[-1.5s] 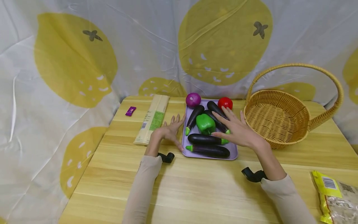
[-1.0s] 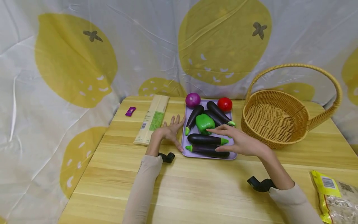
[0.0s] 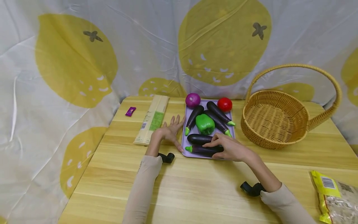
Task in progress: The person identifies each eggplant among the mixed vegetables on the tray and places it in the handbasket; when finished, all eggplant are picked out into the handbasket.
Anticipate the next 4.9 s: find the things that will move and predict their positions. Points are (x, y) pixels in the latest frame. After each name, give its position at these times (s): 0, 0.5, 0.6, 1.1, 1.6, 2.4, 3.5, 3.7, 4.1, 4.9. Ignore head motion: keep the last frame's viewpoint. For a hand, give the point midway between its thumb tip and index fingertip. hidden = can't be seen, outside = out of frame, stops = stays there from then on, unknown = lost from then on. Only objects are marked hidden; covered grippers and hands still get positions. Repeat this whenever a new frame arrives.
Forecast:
dark purple eggplant: (206, 150) (206, 150) (206, 150) (219, 135) (248, 110) (279, 108) (274, 112) stops
right hand: (204, 152) (204, 152) (204, 152) (217, 136) (248, 109) (277, 104) (273, 111) (270, 111) (269, 110) (267, 105)

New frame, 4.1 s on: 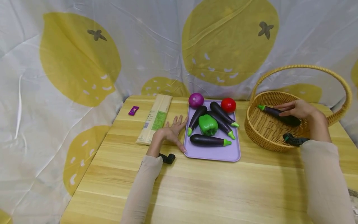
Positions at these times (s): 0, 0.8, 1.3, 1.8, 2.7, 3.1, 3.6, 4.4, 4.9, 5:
dark purple eggplant: (209, 141) (209, 141) (209, 141) (209, 141) (209, 141) (208, 142) (209, 143) (227, 123) (254, 103) (257, 104)
right hand: (275, 111) (272, 106) (237, 116) (216, 141) (208, 142) (207, 142) (207, 144) (226, 124) (253, 102) (256, 102)

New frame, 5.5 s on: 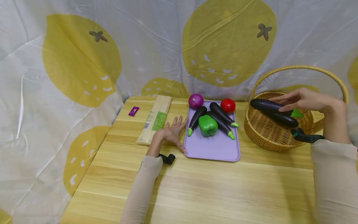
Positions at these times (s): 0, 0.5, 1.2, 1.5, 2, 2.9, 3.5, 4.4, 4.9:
dark purple eggplant: (274, 108) (275, 113) (272, 115) (271, 116) (271, 117) (268, 120) stops
right hand: (271, 104) (270, 110) (266, 113) (266, 114) (265, 114) (263, 114) (258, 108) (219, 113) (218, 113)

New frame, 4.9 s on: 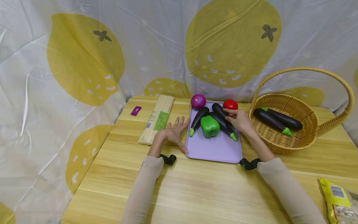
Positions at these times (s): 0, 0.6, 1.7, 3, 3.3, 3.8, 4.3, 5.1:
dark purple eggplant: (224, 115) (224, 115) (229, 107) (279, 118) (275, 120) (273, 124) stops
right hand: (221, 113) (220, 112) (225, 105) (275, 114) (269, 118) (266, 120) (267, 122) (263, 112)

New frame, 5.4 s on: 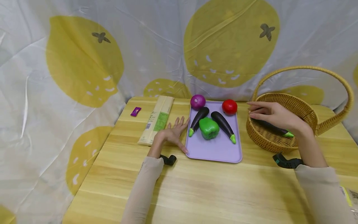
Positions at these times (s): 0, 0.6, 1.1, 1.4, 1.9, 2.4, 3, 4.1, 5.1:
dark purple eggplant: (224, 125) (224, 125) (224, 125) (224, 126) (225, 126) (230, 117) (254, 107) (273, 126) (270, 132)
right hand: (246, 111) (218, 117) (216, 117) (215, 116) (215, 117) (220, 107) (243, 96) (260, 117) (258, 125)

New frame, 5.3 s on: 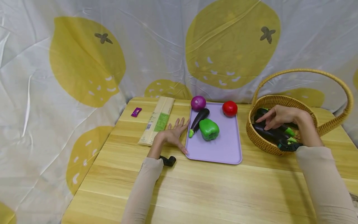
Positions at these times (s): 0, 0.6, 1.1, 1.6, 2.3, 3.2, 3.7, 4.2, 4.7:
dark purple eggplant: (198, 121) (198, 121) (198, 121) (196, 122) (197, 123) (200, 125) (203, 116) (215, 109) (250, 106)
right hand: (259, 126) (234, 110) (200, 111) (192, 118) (192, 122) (194, 124) (196, 115) (208, 107) (243, 101)

